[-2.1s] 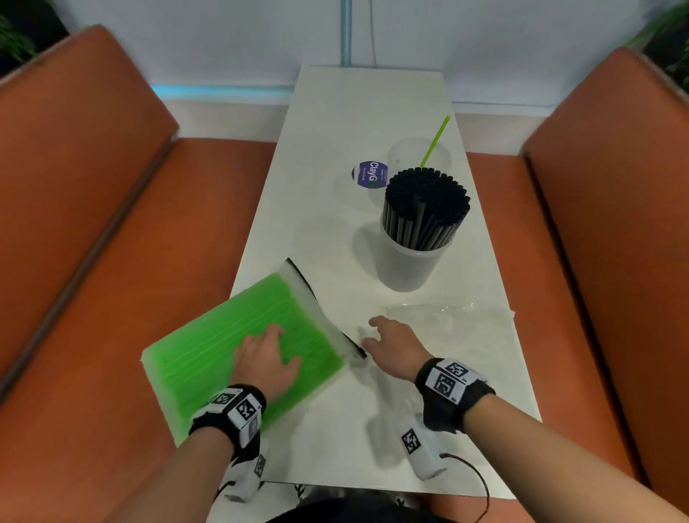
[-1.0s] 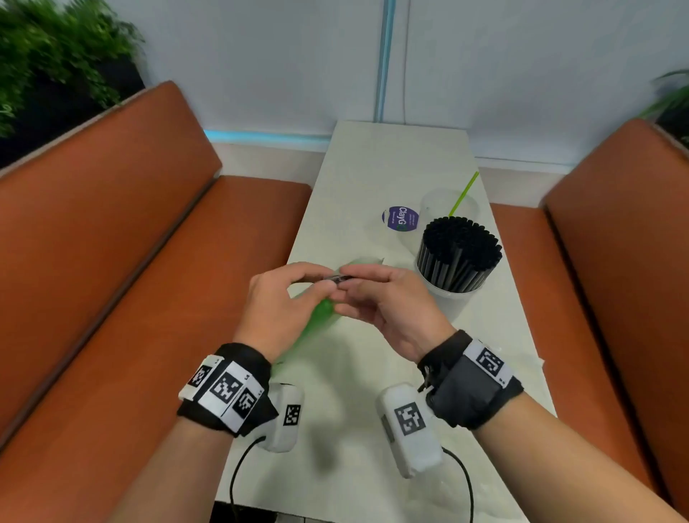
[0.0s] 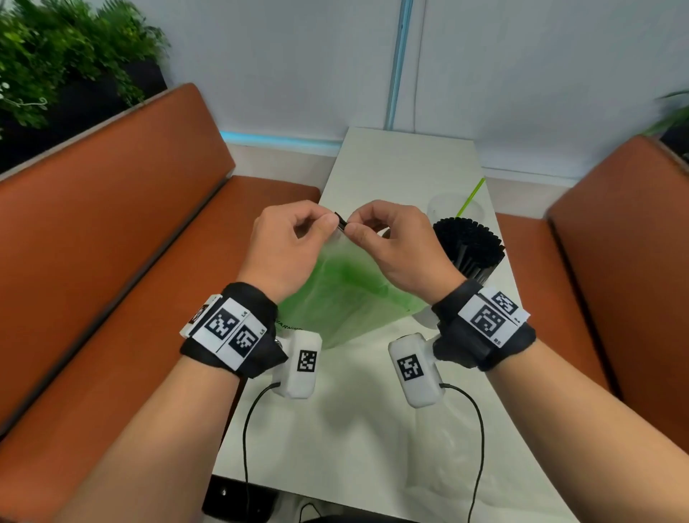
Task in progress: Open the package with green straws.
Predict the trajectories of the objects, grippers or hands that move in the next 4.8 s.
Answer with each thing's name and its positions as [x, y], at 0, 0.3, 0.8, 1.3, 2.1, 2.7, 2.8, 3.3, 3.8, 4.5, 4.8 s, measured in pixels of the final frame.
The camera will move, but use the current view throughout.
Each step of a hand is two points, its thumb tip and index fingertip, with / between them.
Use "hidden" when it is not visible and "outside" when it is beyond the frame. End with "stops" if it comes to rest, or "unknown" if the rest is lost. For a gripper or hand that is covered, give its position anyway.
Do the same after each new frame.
zip bag of green straws: [342, 293] [329, 285] [336, 299] [354, 292] [352, 318] [352, 334] [353, 335] [353, 332] [356, 333] [359, 340] [370, 346]
cup of black straws: [465, 261] [465, 261] [465, 261] [465, 261] [465, 261] [439, 267] [419, 265] [376, 256] stops
clear plastic cup: [454, 210] [454, 210] [454, 210] [454, 210] [454, 210] [454, 210] [454, 210] [454, 210] [460, 221] [481, 322] [475, 314]
left hand: [332, 216]/[337, 227] [295, 203]/[305, 212] [309, 221]/[307, 232] [340, 258]/[336, 261] [324, 264]/[347, 260] [347, 278]/[353, 281] [347, 280]/[354, 285] [370, 286]/[375, 288] [378, 295]/[382, 299] [388, 297]/[390, 296] [392, 297]/[398, 301]
right hand: [348, 224]/[349, 231] [379, 252]/[378, 259] [429, 242]/[424, 247] [416, 232]/[412, 232] [409, 294]/[407, 262] [463, 251]/[464, 236] [439, 248]/[447, 234] [444, 243]/[460, 227] [464, 249]/[464, 237] [494, 345]/[499, 349] [490, 340]/[486, 337]

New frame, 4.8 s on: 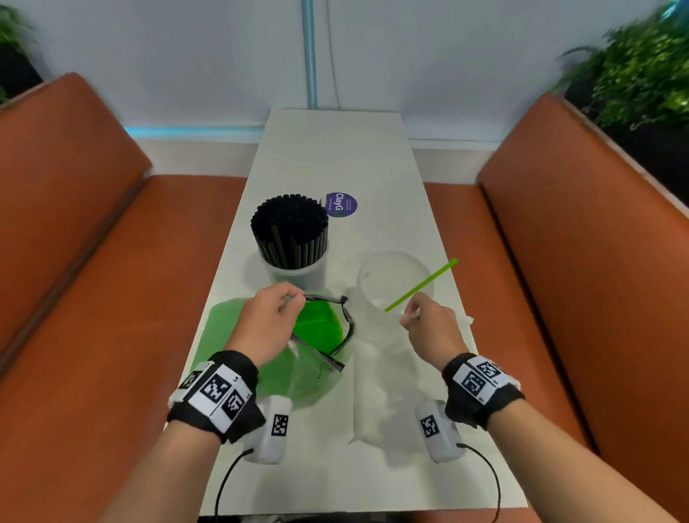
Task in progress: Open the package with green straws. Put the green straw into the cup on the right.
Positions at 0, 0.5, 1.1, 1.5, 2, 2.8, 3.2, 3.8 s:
zip bag of green straws: [282, 350] [254, 353] [239, 369] [225, 358] [245, 353] [235, 364] [226, 364] [239, 352]
left hand: [300, 294]/[308, 297] [246, 299]/[270, 313] [270, 379]/[289, 314] [278, 362]/[298, 289] [243, 343]/[269, 276] [298, 348]/[316, 306] [298, 336]/[308, 305] [311, 333]/[329, 305]
right hand: [412, 318]/[407, 317] [329, 351]/[305, 338] [345, 399]/[332, 400] [308, 408]/[296, 405] [313, 398]/[305, 392] [300, 363]/[299, 366] [297, 358]/[297, 354] [320, 352]/[316, 344]

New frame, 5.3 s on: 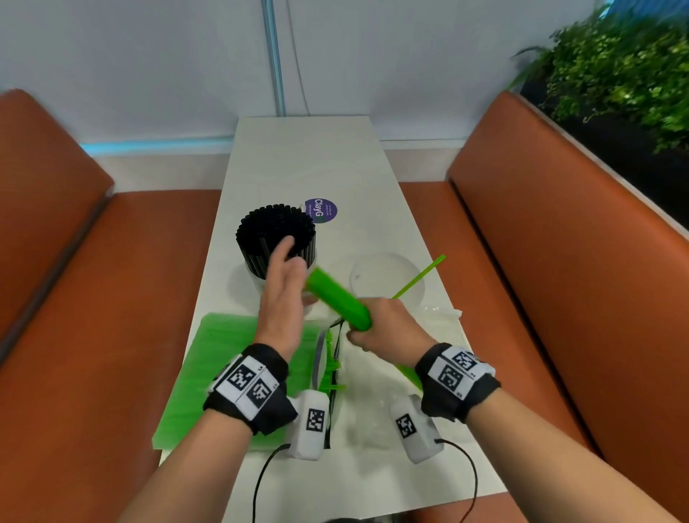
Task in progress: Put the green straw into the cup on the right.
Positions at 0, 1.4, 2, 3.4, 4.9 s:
bunch of green straws: [361, 318] [444, 257] [403, 263] [392, 265] [392, 265]
left hand: [300, 258]/[302, 238] [348, 327]/[366, 289] [354, 334]/[373, 294] [321, 329]/[315, 299] [296, 328]/[295, 309]
right hand: [351, 333]/[356, 328] [453, 211]/[462, 214] [392, 234]/[405, 217] [316, 366]/[315, 370] [414, 362]/[410, 357]

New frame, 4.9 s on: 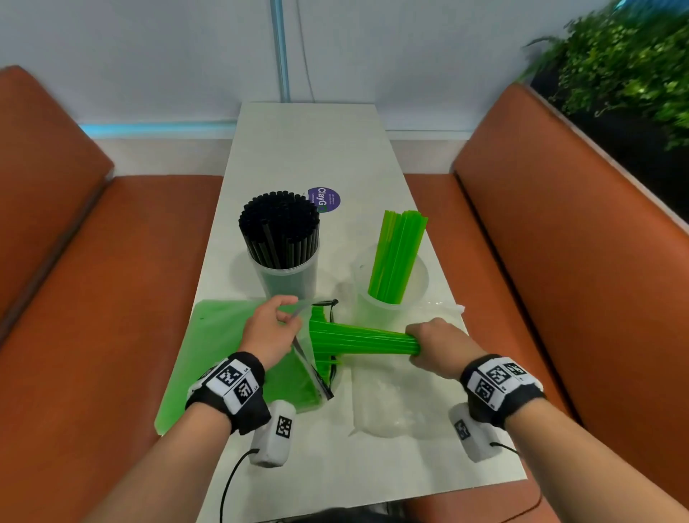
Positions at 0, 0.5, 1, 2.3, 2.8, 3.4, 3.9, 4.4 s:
bunch of green straws: [368, 341] [383, 324] [375, 312] [397, 242] [398, 263] [401, 255] [443, 240] [398, 254]
left hand: [298, 317]/[298, 298] [292, 274]/[308, 278] [322, 252]/[331, 252] [386, 324]/[377, 304] [308, 255]/[327, 253] [295, 250]/[337, 257] [370, 280]/[378, 285] [370, 291]/[377, 285]
right hand: [415, 353]/[411, 349] [439, 356]/[441, 354] [430, 345]/[430, 340] [356, 243]/[367, 244] [430, 192]/[436, 206] [426, 196]/[432, 203] [442, 196]/[448, 199] [377, 215]/[413, 169]

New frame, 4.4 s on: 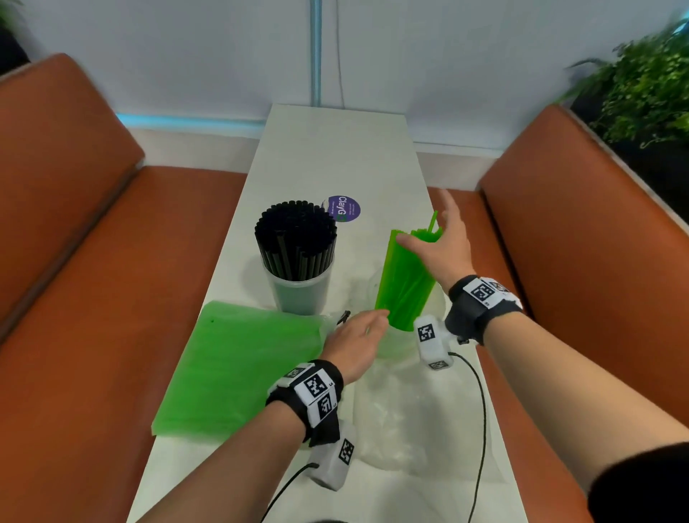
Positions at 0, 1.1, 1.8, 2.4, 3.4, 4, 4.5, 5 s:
bunch of green straws: hidden hidden hidden hidden [393, 353] [369, 339] [394, 310] [411, 294]
left hand: [382, 315]/[389, 308] [331, 341]/[323, 322] [325, 348]/[321, 313] [320, 349]/[317, 315] [314, 320]/[310, 307] [305, 277]/[316, 274] [318, 276]/[311, 254] [366, 368]/[365, 352]
right hand: [397, 236]/[439, 191] [380, 255]/[368, 252] [312, 377]/[308, 366] [302, 372]/[304, 366] [453, 393]/[447, 384] [410, 369]/[402, 355] [367, 316]/[373, 317] [401, 244]/[408, 250]

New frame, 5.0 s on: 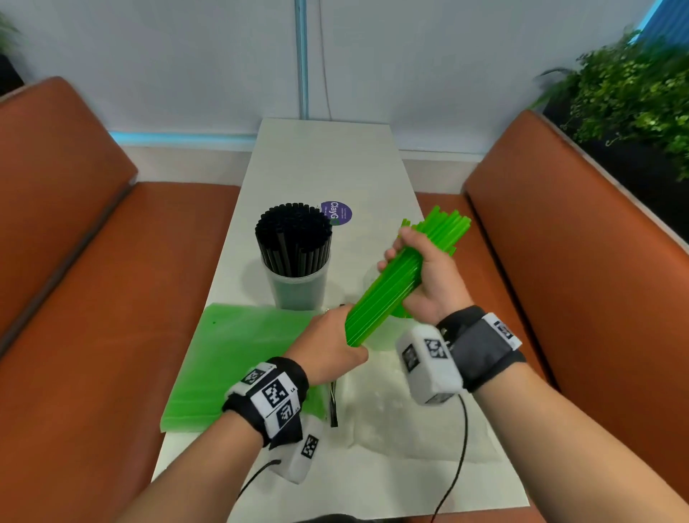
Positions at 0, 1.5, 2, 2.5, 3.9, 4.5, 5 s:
bunch of green straws: [404, 277] [447, 266] [407, 271] hidden hidden hidden hidden
left hand: [366, 349]/[365, 335] [373, 333]/[382, 297] [373, 332]/[382, 297] [372, 331]/[380, 296] [323, 332]/[320, 309] stops
right hand: [393, 233]/[399, 238] [437, 246]/[443, 245] [393, 234]/[418, 189] [385, 240]/[389, 223] [305, 365]/[304, 361] [316, 365]/[317, 361] [330, 370]/[323, 360]

